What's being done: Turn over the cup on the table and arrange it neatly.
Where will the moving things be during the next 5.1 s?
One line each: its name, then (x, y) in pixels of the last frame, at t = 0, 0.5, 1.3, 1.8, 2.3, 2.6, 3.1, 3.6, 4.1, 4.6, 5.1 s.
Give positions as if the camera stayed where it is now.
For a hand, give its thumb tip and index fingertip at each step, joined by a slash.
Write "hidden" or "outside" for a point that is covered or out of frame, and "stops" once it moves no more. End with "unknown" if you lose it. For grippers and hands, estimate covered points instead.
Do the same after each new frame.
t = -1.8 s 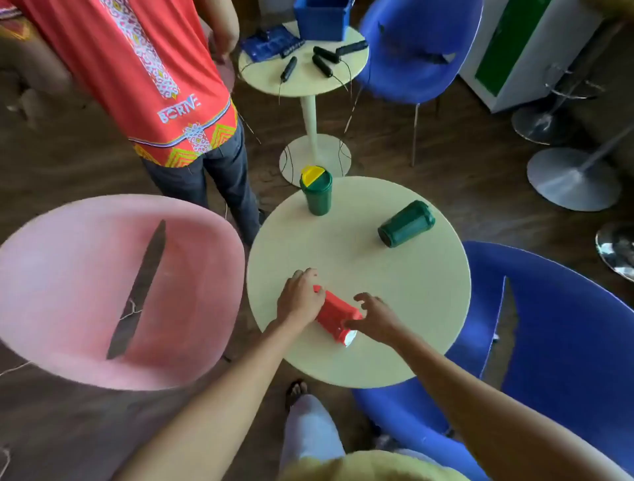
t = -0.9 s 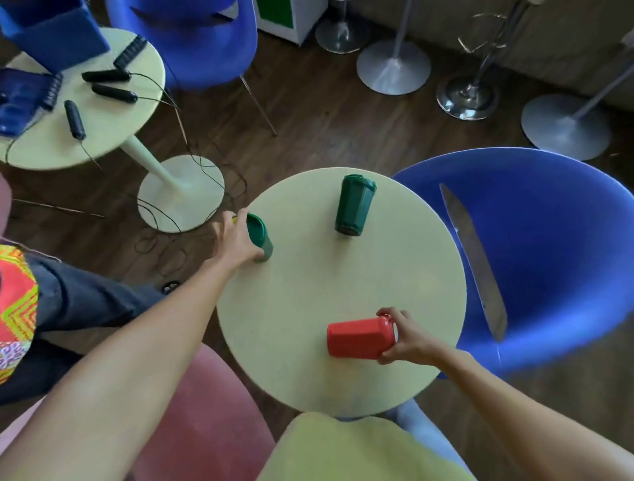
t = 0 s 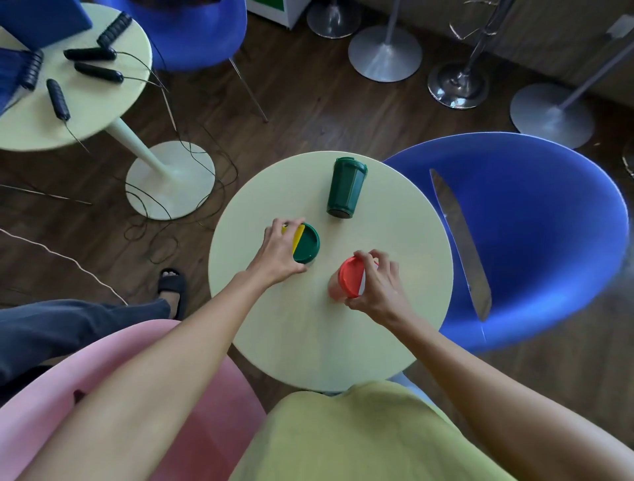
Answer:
red cup with white lid flap: (349, 279) (345, 281) (332, 272) (341, 262) (341, 263) (350, 259) stops
green cup with yellow lid flap: (302, 244) (303, 245) (305, 246) (305, 255) (306, 261) (307, 261) (304, 256) stops
green cup with yellow lid flap: (347, 187) (347, 187) (347, 187) (347, 187) (347, 187) (347, 187) (347, 187) (342, 190) (335, 202) (326, 202) (322, 217)
left hand: (306, 268)/(302, 220) (302, 270)/(298, 218) (301, 271)/(302, 222) (300, 278)/(304, 230) (299, 286)/(305, 237) (317, 269)/(296, 228) (306, 256)/(293, 242) stops
right hand: (348, 302)/(358, 253) (340, 307)/(350, 255) (322, 300)/(341, 249) (330, 287)/(350, 239) (332, 290)/(350, 240) (335, 257)/(359, 232) (350, 164)/(362, 157) (342, 171)/(352, 169) (323, 186)/(337, 175) (321, 208)/(319, 170) (325, 231)/(311, 195)

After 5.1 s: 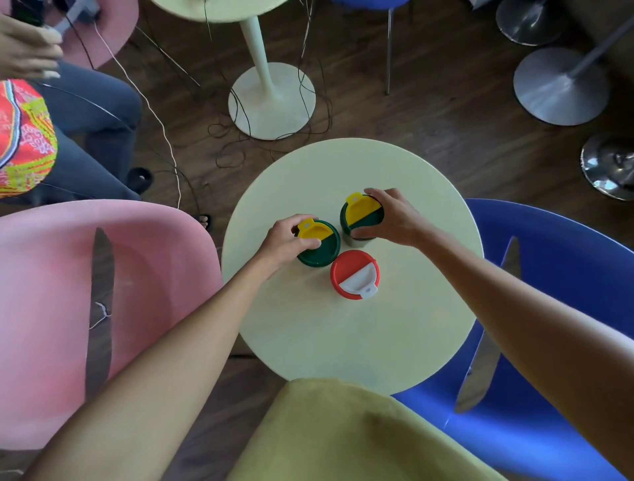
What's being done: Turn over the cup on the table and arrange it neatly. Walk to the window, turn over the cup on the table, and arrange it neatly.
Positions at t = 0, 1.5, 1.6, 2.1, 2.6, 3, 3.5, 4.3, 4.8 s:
green cup with yellow lid flap: (317, 243) (311, 254) (310, 254) (338, 266) (338, 266) (338, 266) hidden hidden hidden
green cup with yellow lid flap: (362, 217) (349, 224) (349, 223) (349, 225) (349, 225) hidden hidden hidden hidden
left hand: (321, 244)/(320, 222) (313, 254)/(311, 229) (315, 253)/(311, 230) (324, 221)/(326, 210) (516, 308)/(529, 288) outside unknown
right hand: (354, 232)/(366, 190) (351, 225)/(338, 198) (353, 225)/(339, 197) (389, 215)/(391, 199) (590, 363)/(597, 338) outside unknown

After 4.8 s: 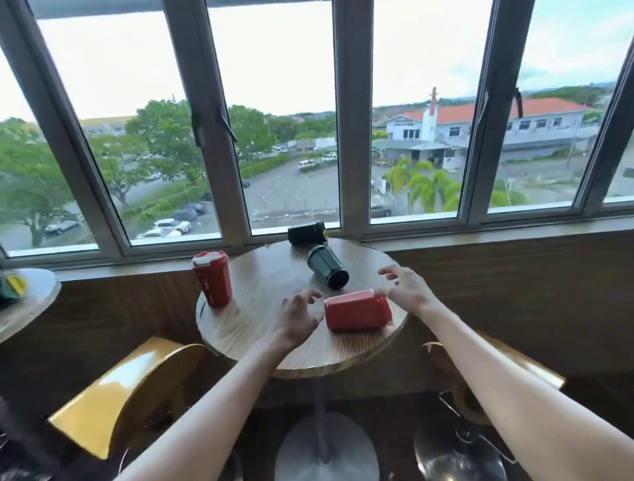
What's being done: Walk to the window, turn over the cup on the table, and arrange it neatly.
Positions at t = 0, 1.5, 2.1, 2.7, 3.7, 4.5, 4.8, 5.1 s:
red cup with white lid flap: (358, 311) (311, 286) (303, 292) (304, 293) (321, 283) stops
green cup with yellow lid flap: (328, 267) (327, 261) (326, 264) (324, 254) (320, 250) stops
left hand: (323, 311)/(319, 296) (318, 303)/(297, 279) (307, 313)/(296, 287) (306, 314)/(297, 286) (327, 299)/(313, 280) (330, 295)/(311, 275) (298, 272)/(293, 266) (257, 256)/(231, 245)
right hand: (376, 291)/(378, 274) (328, 269)/(340, 268) (313, 263)/(332, 265) (319, 270)/(324, 254) (332, 275)/(323, 256) (332, 269)/(325, 255) (343, 238)/(336, 234) (313, 240)/(311, 231)

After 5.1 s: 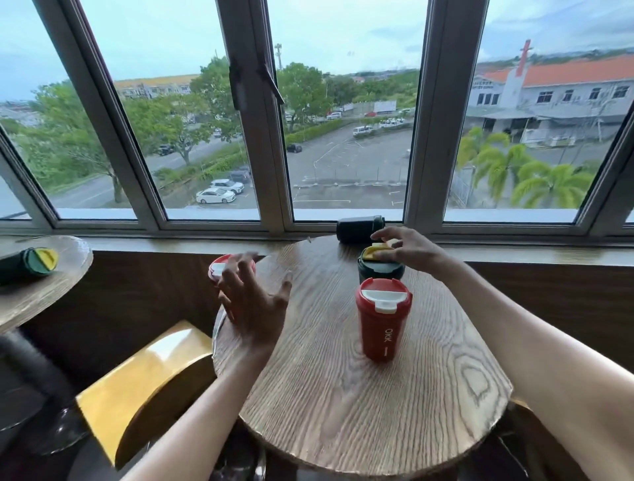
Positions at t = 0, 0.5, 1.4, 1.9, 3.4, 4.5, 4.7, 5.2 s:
red cup with white lid flap: (227, 281) (232, 286) (322, 307) (328, 309) stops
green cup with yellow lid flap: (361, 229) (361, 229) (361, 229) (361, 229) (361, 229) (365, 227) (356, 224) (327, 259)
left hand: (290, 276)/(256, 257) (252, 285)/(201, 262) (349, 312)/(299, 283) (355, 316)/(303, 281) (316, 285)/(297, 278) (318, 282)/(312, 278) (318, 283)/(310, 279) (319, 284)/(308, 282)
right hand: (372, 256)/(369, 241) (377, 264)/(367, 247) (388, 288)/(384, 286) (387, 286)/(383, 283) (406, 241)/(401, 237) (372, 240)/(382, 223) (364, 237)/(363, 211) (343, 257)/(298, 242)

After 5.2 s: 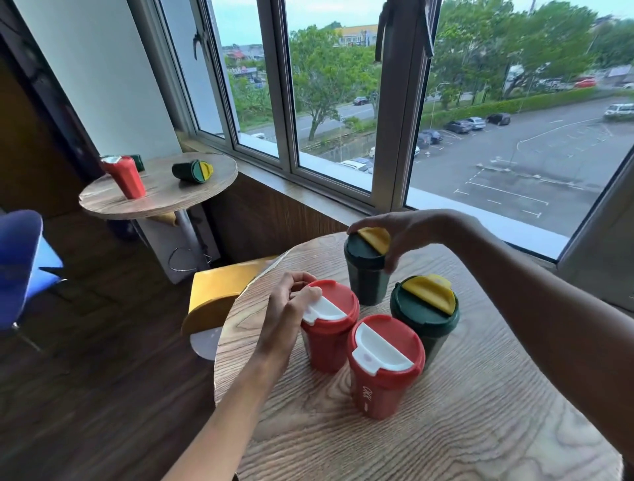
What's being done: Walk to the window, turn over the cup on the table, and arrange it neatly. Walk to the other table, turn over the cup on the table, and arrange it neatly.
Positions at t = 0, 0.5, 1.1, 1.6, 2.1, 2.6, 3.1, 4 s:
green cup with yellow lid flap: (369, 266) (373, 269) (369, 278) (370, 282) (370, 281) hidden hidden hidden
left hand: (319, 290)/(319, 281) (320, 290)/(319, 280) (318, 291)/(318, 280) (318, 291)/(317, 280) (285, 258)/(285, 255) (61, 256)/(59, 255) outside (59, 168)/(61, 166)
right hand: (389, 272)/(349, 232) (374, 250)/(375, 245) (369, 266)/(358, 249) (370, 272)/(358, 256) (329, 231)/(329, 226) (123, 232)/(124, 232) (20, 219)/(14, 221) (84, 151)/(88, 150)

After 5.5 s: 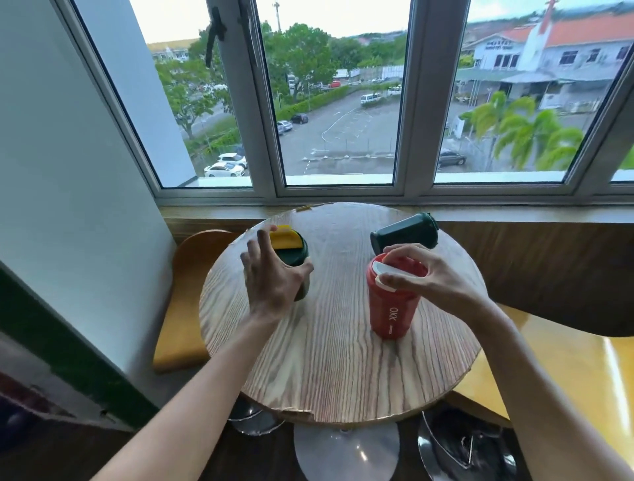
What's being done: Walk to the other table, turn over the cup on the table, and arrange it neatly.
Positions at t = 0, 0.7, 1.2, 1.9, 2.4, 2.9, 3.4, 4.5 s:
green cup with yellow lid flap: (288, 260) (313, 237) (316, 237) (315, 228) stops
red cup with white lid flap: (393, 298) (394, 294) (393, 295) (326, 265) stops
green cup with yellow lid flap: (404, 235) (404, 235) (404, 235) (404, 235) (404, 235) (404, 235) (403, 240) (358, 230)
left hand: (311, 261)/(276, 228) (334, 227)/(308, 213) (311, 210)/(313, 209) (305, 214)/(307, 209) (306, 216)/(307, 210) (305, 216)/(307, 212) (306, 216)/(309, 211) (315, 221)/(302, 205)
right hand: (386, 276)/(383, 261) (392, 275)/(383, 262) (385, 309)/(385, 266) (326, 273)/(325, 240) (323, 270)/(321, 241) (331, 267)/(328, 229) (413, 219)/(436, 226) (350, 238)/(365, 214)

